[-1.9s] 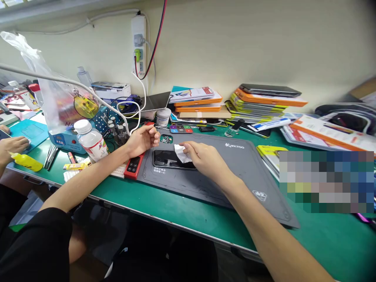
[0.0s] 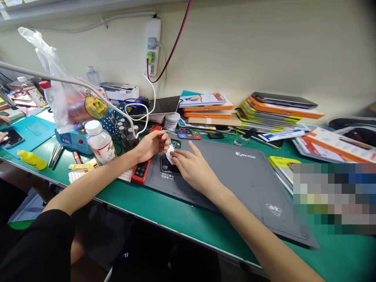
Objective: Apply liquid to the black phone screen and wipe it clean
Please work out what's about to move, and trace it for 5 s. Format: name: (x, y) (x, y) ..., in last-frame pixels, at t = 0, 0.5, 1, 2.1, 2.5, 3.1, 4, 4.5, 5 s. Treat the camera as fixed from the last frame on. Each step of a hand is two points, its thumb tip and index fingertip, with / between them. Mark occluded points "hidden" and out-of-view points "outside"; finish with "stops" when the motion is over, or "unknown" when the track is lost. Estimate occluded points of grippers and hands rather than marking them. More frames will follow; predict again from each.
white cleaning wipe: (170, 154) (166, 160) (177, 157) (176, 159) (186, 162) (218, 170) (186, 161) (180, 162) (175, 171)
black smartphone: (179, 165) (179, 165) (179, 165) (179, 165) (184, 171) (196, 174) (191, 172) (194, 176) (194, 176)
left hand: (166, 131)/(161, 140) (167, 132)/(164, 141) (156, 122)/(164, 120) (167, 130)/(181, 132) (171, 135)/(185, 142) (184, 180)/(182, 161) (181, 185)/(184, 146) (175, 159)/(183, 151) (180, 153)/(181, 163)
right hand: (173, 159)/(166, 156) (170, 163)/(164, 165) (181, 157)/(173, 152) (177, 172)/(173, 160) (184, 179)/(181, 161) (223, 192)/(211, 176) (180, 176)/(176, 165) (169, 178)/(171, 163) (163, 198)/(168, 174)

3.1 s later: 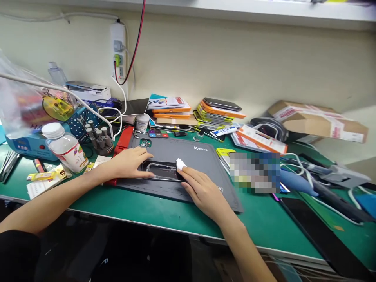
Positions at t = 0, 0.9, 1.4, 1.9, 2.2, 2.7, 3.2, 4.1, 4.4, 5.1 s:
white cleaning wipe: (180, 165) (155, 160) (150, 162) (145, 171) (147, 163) (163, 166) (173, 167) (151, 159) (150, 160) (148, 170)
left hand: (153, 178)/(152, 160) (151, 182)/(153, 147) (146, 159)/(153, 151) (149, 153)/(151, 162) (145, 146)/(151, 150) (146, 148)/(152, 153) (146, 152)/(151, 158) (145, 149)/(151, 148) (146, 150)/(152, 151) (145, 140)/(154, 153)
right hand: (185, 184)/(176, 171) (150, 175)/(147, 164) (140, 177)/(143, 163) (134, 197)/(140, 174) (136, 176)/(141, 161) (151, 178)/(156, 165) (162, 180)/(167, 165) (138, 177)/(142, 165) (137, 177)/(142, 163) (137, 193)/(141, 172)

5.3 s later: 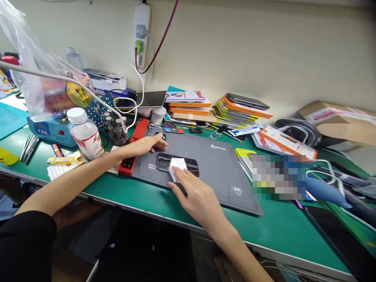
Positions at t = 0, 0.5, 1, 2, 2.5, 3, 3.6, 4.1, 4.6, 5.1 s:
white cleaning wipe: (177, 166) (194, 164) (193, 159) (197, 161) (198, 165) (213, 171) (215, 165) stops
black smartphone: (178, 164) (178, 164) (175, 163) (179, 162) (178, 163) (185, 163) stops
left hand: (163, 133)/(169, 148) (158, 151)/(168, 151) (162, 161)/(169, 149) (167, 169)/(175, 150) (166, 167)/(172, 153) (163, 164)/(170, 158) stops
right hand: (171, 184)/(171, 168) (186, 174)/(190, 162) (184, 169)/(187, 160) (184, 175)/(188, 160) (197, 177)/(194, 163) (221, 176)/(217, 165) (206, 181)/(198, 169) stops

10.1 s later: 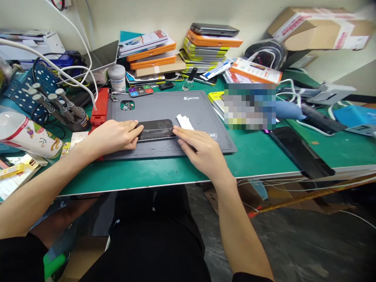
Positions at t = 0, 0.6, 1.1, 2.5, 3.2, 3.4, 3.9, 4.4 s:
right hand: (181, 141)/(169, 131) (181, 142)/(169, 132) (182, 141)/(169, 131) (180, 142)/(169, 133) (181, 141)/(170, 134) (181, 141)/(170, 134) (180, 142)/(169, 133) (180, 141)/(175, 121)

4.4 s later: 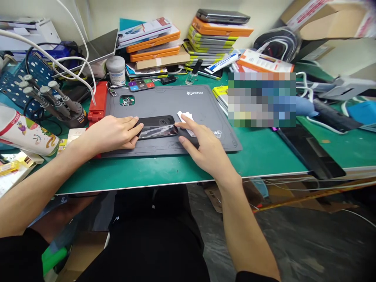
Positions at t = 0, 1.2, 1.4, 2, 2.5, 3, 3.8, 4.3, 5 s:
black smartphone: (157, 127) (157, 127) (156, 127) (156, 127) (156, 127) (156, 127) (156, 127) (156, 128) (147, 129)
left hand: (135, 136)/(140, 127) (135, 137)/(140, 128) (136, 136)/(141, 128) (136, 137)/(140, 128) (135, 137)/(141, 128) (136, 137)/(142, 128) (135, 137)/(143, 129) (138, 136)/(143, 129) (129, 124)/(139, 114)
right hand: (181, 138)/(176, 116) (179, 139)/(170, 128) (179, 140)/(171, 128) (179, 140)/(172, 128) (179, 139)/(172, 128) (179, 140)/(171, 128) (180, 140)/(170, 128) (180, 140)/(170, 127) (171, 144)/(162, 131)

